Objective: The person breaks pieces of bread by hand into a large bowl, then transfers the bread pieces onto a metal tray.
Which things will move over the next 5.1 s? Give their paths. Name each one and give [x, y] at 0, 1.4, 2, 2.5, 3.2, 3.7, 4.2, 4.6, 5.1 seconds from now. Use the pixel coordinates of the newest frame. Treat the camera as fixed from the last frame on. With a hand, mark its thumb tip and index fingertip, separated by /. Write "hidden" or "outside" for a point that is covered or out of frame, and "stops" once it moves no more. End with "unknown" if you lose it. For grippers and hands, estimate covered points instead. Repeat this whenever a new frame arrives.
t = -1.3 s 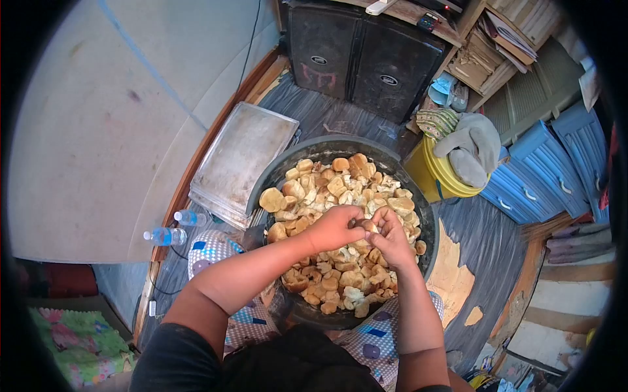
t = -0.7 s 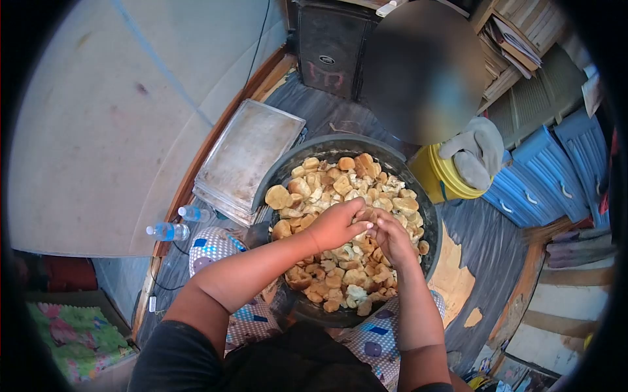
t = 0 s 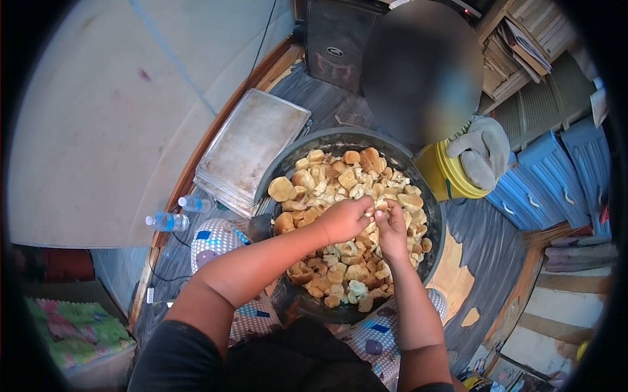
pale bread roll piece: hidden hidden [375, 203] [375, 218] [384, 212] [382, 211] [377, 209] [372, 209] hidden
left hand: [372, 217]/[367, 208] [351, 194]/[350, 182] [346, 198]/[344, 187] [365, 219]/[375, 214] [378, 200]/[379, 198] [374, 194]/[367, 200] [363, 216]/[366, 187] [370, 218]/[368, 205] [362, 221]/[360, 201]
right hand: [376, 209]/[378, 201] [361, 204]/[369, 208] [368, 212]/[379, 207] [379, 225]/[386, 221] [397, 206]/[392, 196] [396, 200]/[400, 190] [384, 209]/[385, 196] [385, 203]/[389, 197] [384, 215]/[394, 203]

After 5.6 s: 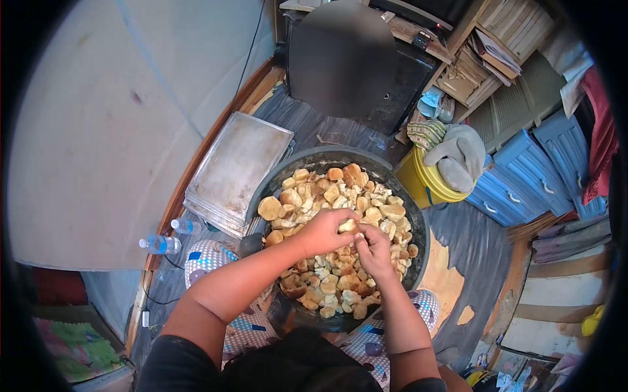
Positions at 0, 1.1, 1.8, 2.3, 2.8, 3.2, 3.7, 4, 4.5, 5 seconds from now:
pale bread roll piece: hidden hidden hidden hidden hidden hidden [348, 228] [357, 234] [365, 228] [370, 224]
left hand: [352, 233]/[357, 218] [355, 230]/[351, 227] [355, 229]/[357, 222] [355, 233]/[347, 225] [335, 211]/[330, 198] [328, 213]/[322, 204] [332, 225]/[327, 213] [354, 243]/[358, 223] [363, 239]/[361, 219] [365, 235]/[363, 223]
right hand: [355, 234]/[355, 227] [360, 221]/[363, 223] [356, 229]/[360, 216] [368, 226]/[368, 220] [327, 236]/[341, 215] [343, 285]/[345, 271] [356, 232]/[364, 220] [355, 244]/[362, 229] [369, 226]/[373, 215] [377, 219]/[373, 209]

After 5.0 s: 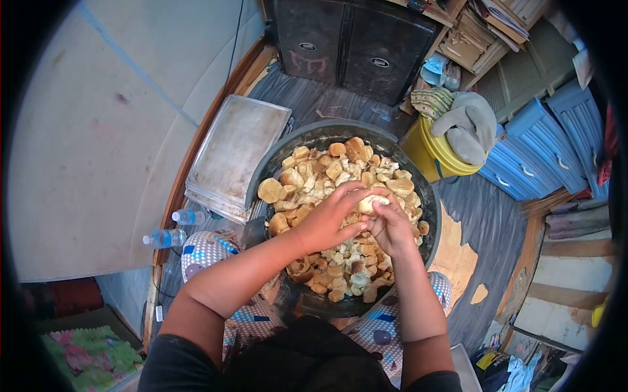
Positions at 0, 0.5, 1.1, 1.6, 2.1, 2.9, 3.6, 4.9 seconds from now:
pale bread roll piece: [372, 204] [386, 196] [363, 211] hidden hidden hidden hidden hidden
golden bread roll: hidden hidden hidden hidden [352, 197] [343, 212] [364, 213] [359, 211]
left hand: [366, 218]/[363, 204] [359, 205]/[347, 195] [357, 212]/[351, 208] [337, 220]/[349, 202] [344, 212]/[344, 188] [354, 193]/[355, 194] [365, 221]/[367, 207] [360, 214]/[365, 196]
right hand: [380, 198]/[376, 187] [380, 196]/[385, 186] [359, 214]/[360, 205] [378, 205]/[389, 191] [351, 202]/[361, 187] [390, 196]/[387, 193] [367, 210]/[376, 198] [356, 223]/[364, 200]

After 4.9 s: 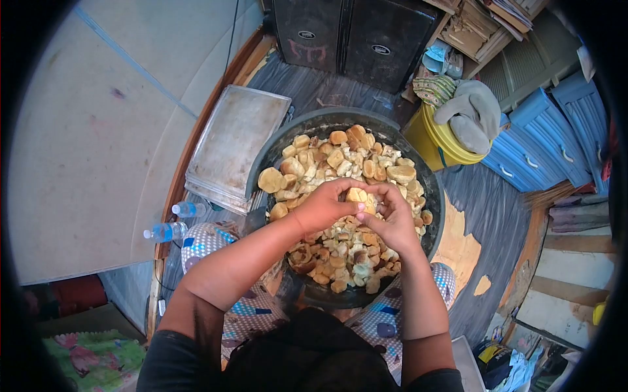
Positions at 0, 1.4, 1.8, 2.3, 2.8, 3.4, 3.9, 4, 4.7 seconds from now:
golden bread slice: hidden hidden hidden hidden hidden hidden [362, 183] [356, 183] [386, 188]
left hand: [362, 203]/[367, 185] [371, 215]/[365, 206] [359, 195]/[366, 189] [369, 207]/[369, 191] [363, 203]/[361, 195] [346, 218]/[343, 208] [337, 196]/[336, 182] [350, 194]/[348, 175] [347, 188]/[350, 183]
right hand: [358, 212]/[366, 188] [388, 184]/[394, 182] [361, 205]/[365, 184] [380, 198]/[381, 193] [366, 200]/[368, 194] [375, 195]/[380, 190] [364, 185]/[371, 175] [356, 192]/[364, 180] [389, 193]/[396, 178]

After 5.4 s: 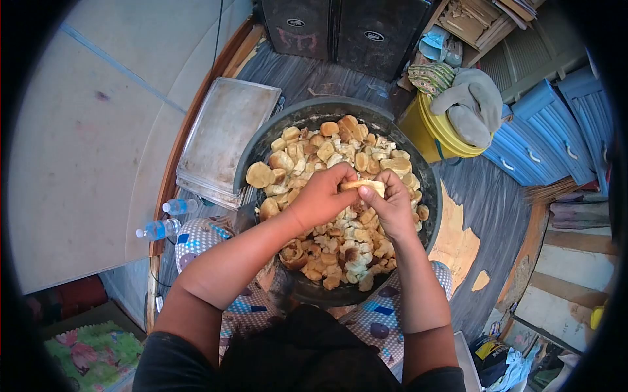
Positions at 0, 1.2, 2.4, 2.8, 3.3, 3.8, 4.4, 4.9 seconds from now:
left hand: [358, 192]/[352, 181] [343, 235]/[345, 210] [253, 171]/[255, 169] [234, 185]/[234, 189] [236, 197]/[230, 200] [266, 242]/[265, 241] [226, 194]/[225, 195] [214, 185]/[215, 187]
right hand: [362, 185]/[373, 184] [413, 252]/[422, 230] [368, 236]/[371, 217] [364, 233]/[369, 215] [364, 235]/[368, 218] [362, 236]/[366, 219] [363, 234]/[367, 217] [363, 228]/[367, 212]

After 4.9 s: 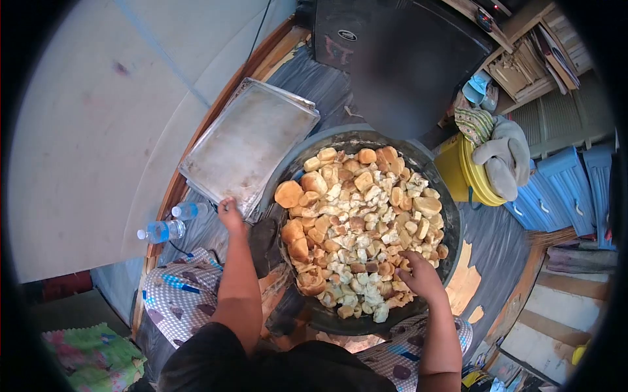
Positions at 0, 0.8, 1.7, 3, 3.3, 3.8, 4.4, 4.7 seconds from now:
rectangular metal tray: [251, 145] [227, 110] [377, 150] [369, 159] stops
handful of torn bread pieces: hidden hidden hidden hidden hidden [382, 231] [381, 242] [403, 184]
left hand: [232, 194]/[232, 197] [181, 158]/[182, 157] [321, 176]/[320, 176] [321, 237]/[313, 228] [349, 297]/[354, 255] [375, 254]/[377, 225] [378, 253]/[383, 228] [397, 196]/[395, 165]
right hand: [400, 269]/[404, 253] [402, 270]/[404, 252] [405, 272]/[409, 252] [390, 294]/[403, 269] [367, 304]/[387, 279] [386, 231]/[395, 212] [384, 247]/[389, 229] [409, 189]/[412, 173]

